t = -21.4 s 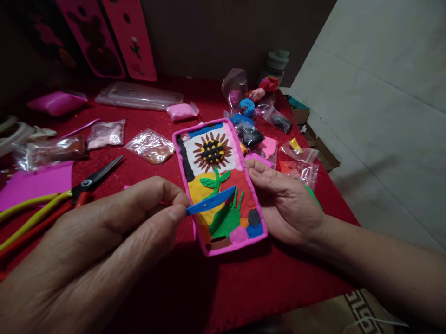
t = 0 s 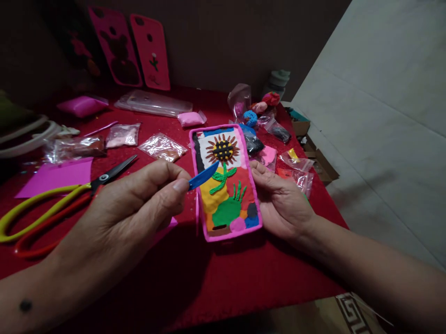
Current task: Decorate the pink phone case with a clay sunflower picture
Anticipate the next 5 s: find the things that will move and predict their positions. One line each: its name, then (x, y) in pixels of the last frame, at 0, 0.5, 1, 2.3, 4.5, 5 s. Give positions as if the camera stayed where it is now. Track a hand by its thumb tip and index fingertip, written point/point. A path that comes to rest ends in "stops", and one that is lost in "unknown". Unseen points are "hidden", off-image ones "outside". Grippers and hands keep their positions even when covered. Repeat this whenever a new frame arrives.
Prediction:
blue plastic sculpting knife: (203, 176) (207, 180) (215, 194) (207, 201) hidden hidden
left hand: (187, 185)/(184, 204) (192, 188)/(191, 203) (191, 202)/(193, 216) (195, 204)/(189, 223) unknown
right hand: (245, 173)/(246, 167) (248, 170)/(251, 168) (244, 172)/(250, 172) (244, 176)/(249, 170) (243, 178)/(250, 175) (242, 178)/(250, 176)

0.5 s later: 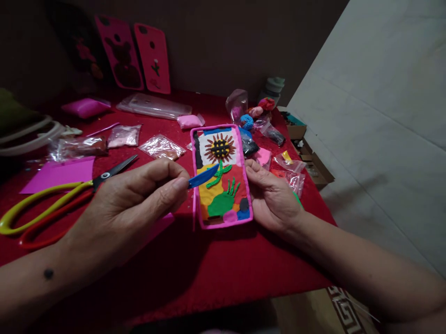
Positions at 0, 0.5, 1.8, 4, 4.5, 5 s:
blue plastic sculpting knife: (203, 176) (210, 189) (203, 196) hidden hidden (207, 197)
left hand: (190, 184)/(188, 197) (188, 196)/(190, 209) (192, 198)/(186, 216) unknown

